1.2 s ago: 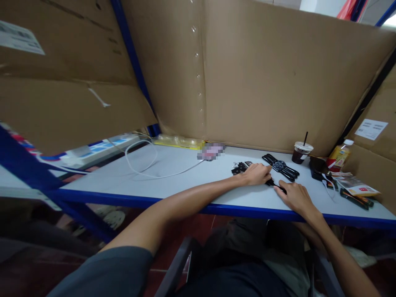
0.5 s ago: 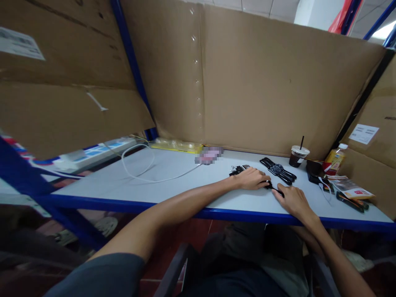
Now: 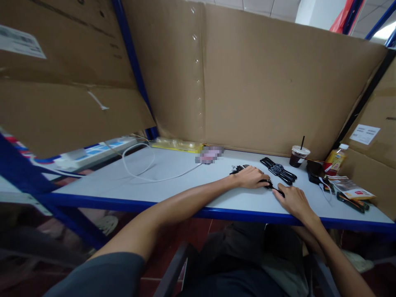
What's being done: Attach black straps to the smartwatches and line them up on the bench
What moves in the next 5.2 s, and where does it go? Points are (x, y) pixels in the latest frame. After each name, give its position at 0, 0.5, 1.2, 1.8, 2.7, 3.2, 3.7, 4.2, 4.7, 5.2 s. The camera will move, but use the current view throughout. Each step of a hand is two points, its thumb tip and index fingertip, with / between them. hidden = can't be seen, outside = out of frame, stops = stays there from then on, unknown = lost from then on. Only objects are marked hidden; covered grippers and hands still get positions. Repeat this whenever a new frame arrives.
black smartwatch with strap: (270, 185) (270, 185) (270, 185) (270, 184) (268, 185) (267, 184) (273, 179) (270, 172) stops
left hand: (268, 184)/(268, 181) (267, 183)/(265, 180) (268, 186)/(270, 183) (267, 183)/(269, 179) (269, 180)/(266, 179) (267, 165)/(265, 166) (266, 179)/(262, 178) (266, 180)/(263, 179) (267, 183)/(263, 178) (241, 152)/(236, 157)

